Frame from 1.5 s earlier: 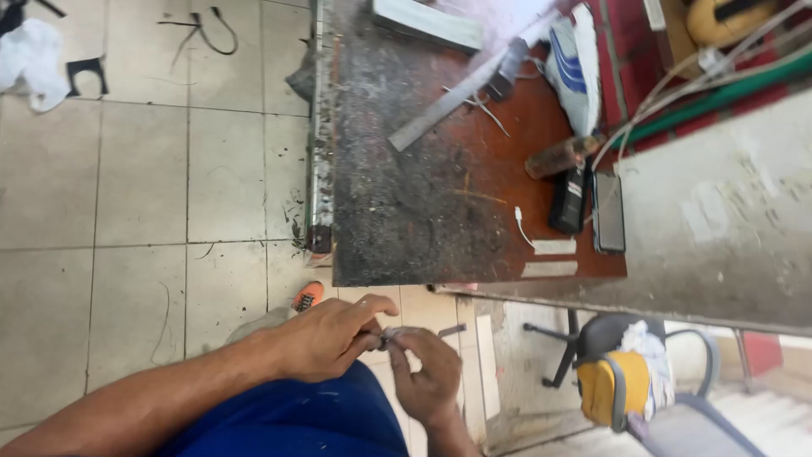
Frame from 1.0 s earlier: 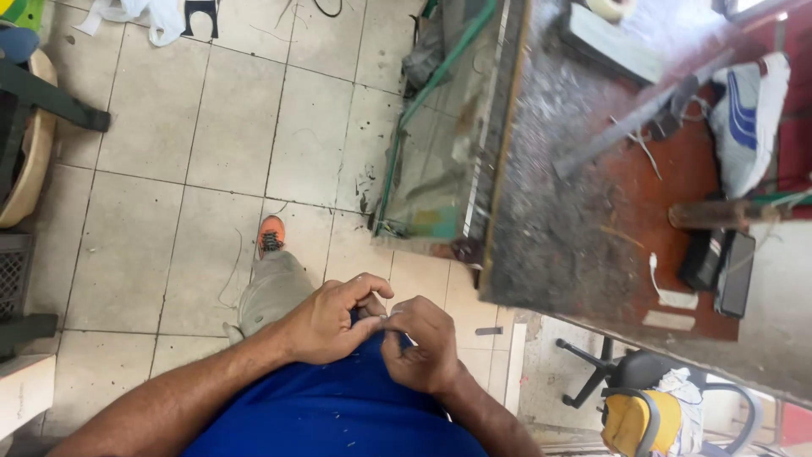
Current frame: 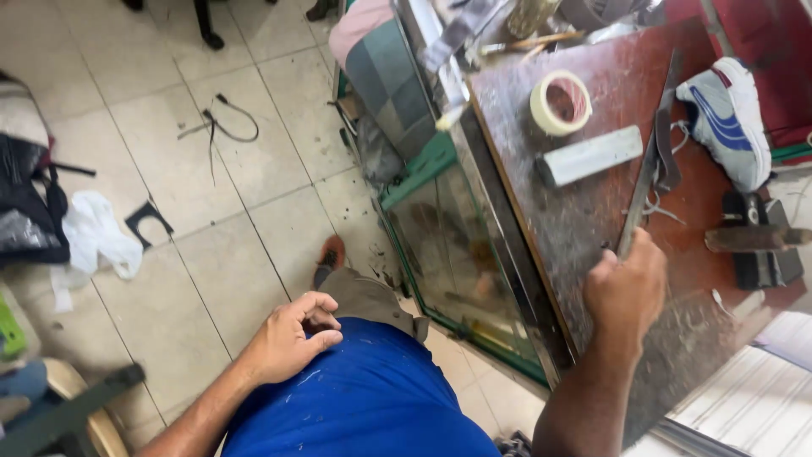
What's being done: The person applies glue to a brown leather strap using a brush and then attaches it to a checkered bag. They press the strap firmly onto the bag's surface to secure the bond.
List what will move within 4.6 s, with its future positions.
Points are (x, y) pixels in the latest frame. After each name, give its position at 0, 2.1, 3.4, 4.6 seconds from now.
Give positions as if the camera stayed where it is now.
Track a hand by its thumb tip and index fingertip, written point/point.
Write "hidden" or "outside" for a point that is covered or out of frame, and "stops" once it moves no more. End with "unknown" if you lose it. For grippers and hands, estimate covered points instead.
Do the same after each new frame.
wooden-handled glue brush: (530, 42) (513, 63) outside outside
small glue jar: (530, 15) (530, 15) (545, 8) outside
metal jar lid: hidden (544, 22) outside hidden
long flat metal blade: (648, 165) (636, 14) stops
left hand: (337, 337)/(336, 311) outside outside outside
right hand: (609, 257)/(639, 231) (488, 34)/(498, 44) outside outside

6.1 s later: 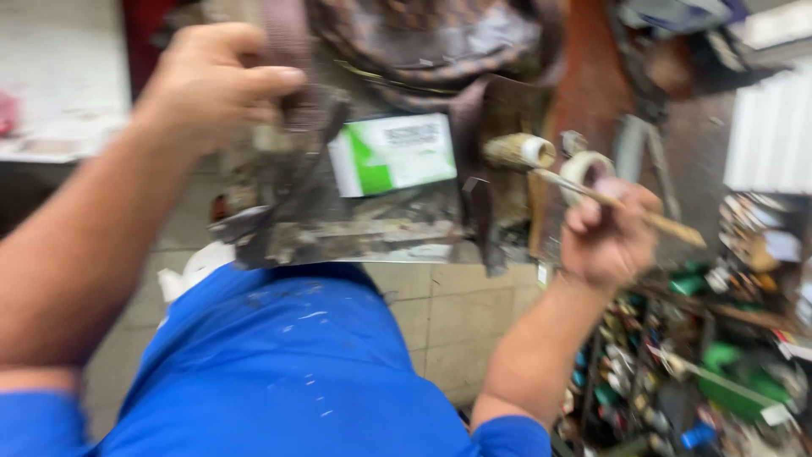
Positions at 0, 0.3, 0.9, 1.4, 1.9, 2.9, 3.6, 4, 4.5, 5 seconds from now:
wooden-handled glue brush: (618, 206) (481, 231) (428, 233) (474, 211) (470, 209) (420, 256) (620, 187) (650, 183) (670, 233) (556, 157)
small glue jar: (518, 151) (518, 151) (518, 151) (518, 151) (518, 151) (518, 151) (518, 151) (545, 147) (550, 147) (554, 140)
long brown bag strap: (289, 57) (310, 47) (312, 39) (310, 38) (314, 36) (329, 43) (287, 7) stops
left hand: (302, 81)/(267, 80) (342, 90)/(323, 78) (351, 91)/(324, 87) (348, 91)/(330, 82) (353, 84)/(320, 90) (356, 90)/(334, 80) (482, 165)/(499, 106) (524, 169)/(548, 124) (508, 144)/(535, 117) (419, 52)/(444, 12)
right hand: (613, 199)/(621, 199) (455, 224)/(472, 227) (409, 210)/(416, 219) (452, 191)/(464, 200) (453, 190)/(461, 198) (385, 231)/(387, 235) (603, 178)/(590, 171) (630, 172)/(642, 172) (686, 220)/(679, 223) (542, 142)/(551, 145)

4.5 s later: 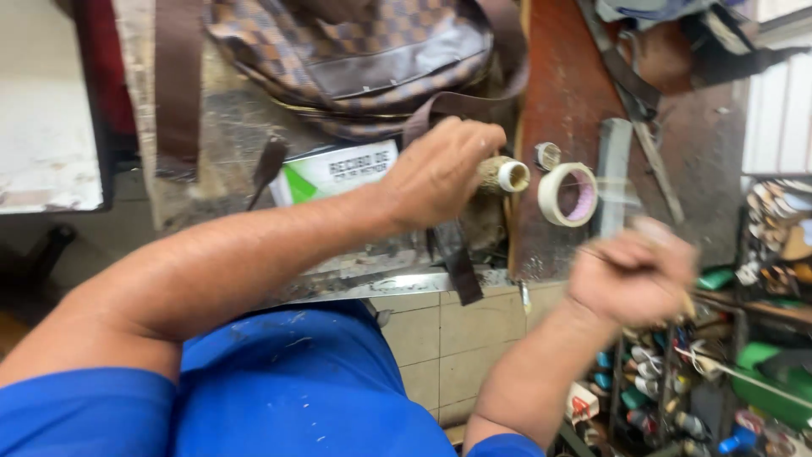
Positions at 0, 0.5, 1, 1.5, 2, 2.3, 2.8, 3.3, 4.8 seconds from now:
wooden-handled glue brush: (653, 260) (489, 189) (431, 117) (422, 114) (417, 120) (408, 118) (422, 116) (411, 126) (617, 191)
left hand: (464, 170)/(487, 141) (360, 80)/(380, 36) (359, 73)/(371, 26) (351, 108)/(365, 34) (346, 113)/(364, 32) (344, 111)/(362, 31) (345, 110)/(358, 33) (347, 112)/(358, 34) (377, 165)/(378, 99)
right hand: (671, 245)/(662, 249) (485, 176)/(492, 180) (430, 114)/(435, 113) (417, 114)/(424, 113) (412, 114)/(417, 117) (406, 115)/(409, 121) (411, 115)/(416, 120) (412, 119)/(417, 119) (584, 201)/(585, 193)

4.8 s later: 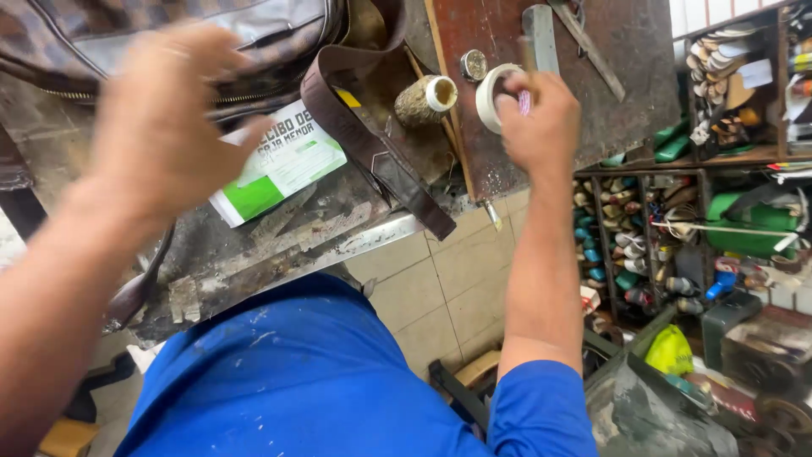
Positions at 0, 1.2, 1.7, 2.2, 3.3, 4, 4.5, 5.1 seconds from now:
wooden-handled glue brush: (527, 74) (561, 70) (619, 89) (603, 114) (582, 127) stops
small glue jar: (425, 100) (441, 73) (571, 33) (575, 50) stops
metal jar lid: (473, 65) (441, 59) (575, 20) (601, 37) stops
long brown bag strap: (10, 165) hidden hidden hidden hidden outside outside outside
short dark leather strip: (152, 267) (152, 267) (152, 267) (152, 267) (171, 243) (184, 236) (196, 233) (279, 214)
grey sharpening stone: (540, 44) (540, 44) (578, 41) (587, 59) stops
left hand: (272, 122)/(238, 44) (447, 104)/(432, 36) (573, 62)/(574, 8) (581, 118)/(596, 66) (145, 321)/(134, 320) outside outside outside
right hand: (506, 99)/(505, 91) (529, 90)/(547, 75) (591, 86)/(605, 67) (589, 125)/(605, 95) (346, 304)/(338, 290) (192, 238)/(177, 227) (189, 232)/(166, 221) (265, 227)/(242, 214)

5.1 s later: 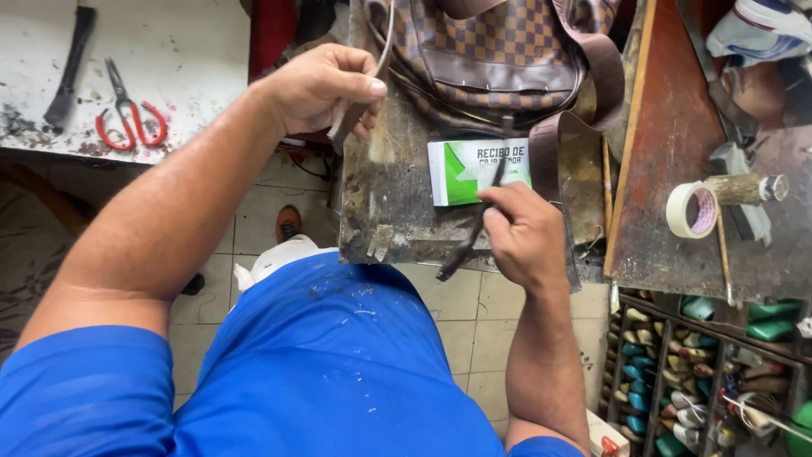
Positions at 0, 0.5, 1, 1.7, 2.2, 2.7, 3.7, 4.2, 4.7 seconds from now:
long brown bag strap: (370, 76) (473, 138) (563, 166) (451, 188) (462, 195) (474, 138) (443, 90) (466, 51) (461, 43)
short dark leather strip: (485, 209) (520, 189) (781, 129) (449, 315) (461, 349) (636, 203) (501, 208) (513, 160) (571, 107)
left hand: (381, 98)/(366, 94) (393, 252)/(389, 245) (407, 190)/(413, 174) (468, 123)/(468, 119) (465, 119)/(469, 119) (457, 171)/(460, 168) (444, 107)/(446, 94) (465, 60)/(479, 35) (460, 61)/(467, 41)
right hand: (493, 212)/(476, 197) (534, 143)/(546, 128) (716, 139)/outside (431, 323)/(452, 285) (456, 345)/(466, 308) (637, 128)/(626, 103) (497, 182)/(493, 171) (519, 168)/(516, 154) (533, 133)/(509, 126)

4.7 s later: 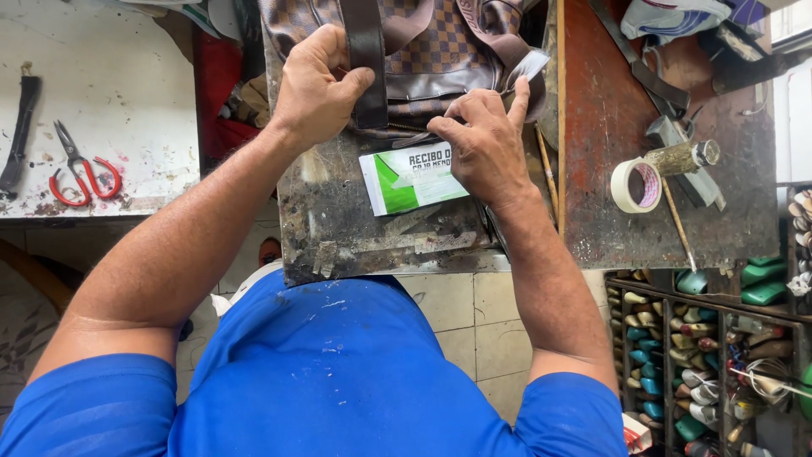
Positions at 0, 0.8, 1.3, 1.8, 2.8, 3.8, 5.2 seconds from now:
long brown bag strap: (365, 57) (368, 57) (372, 48) (374, 50) (383, 54) (385, 59) (388, 47)
short dark leather strip: (488, 102) (488, 120) (453, 123) (455, 129) (454, 181) (424, 211) (422, 207)
left hand: (369, 74)/(370, 54) (372, 75)/(372, 59) (378, 73)/(376, 59) (379, 68)/(377, 53) (393, 83)/(403, 46) (390, 81)/(395, 54) (392, 86)/(397, 71)
right hand: (457, 131)/(432, 127) (440, 134)/(454, 134) (437, 127)/(449, 141) (442, 131)/(452, 147) (434, 165)/(432, 177) (415, 157)/(424, 152) (406, 153)/(415, 147)

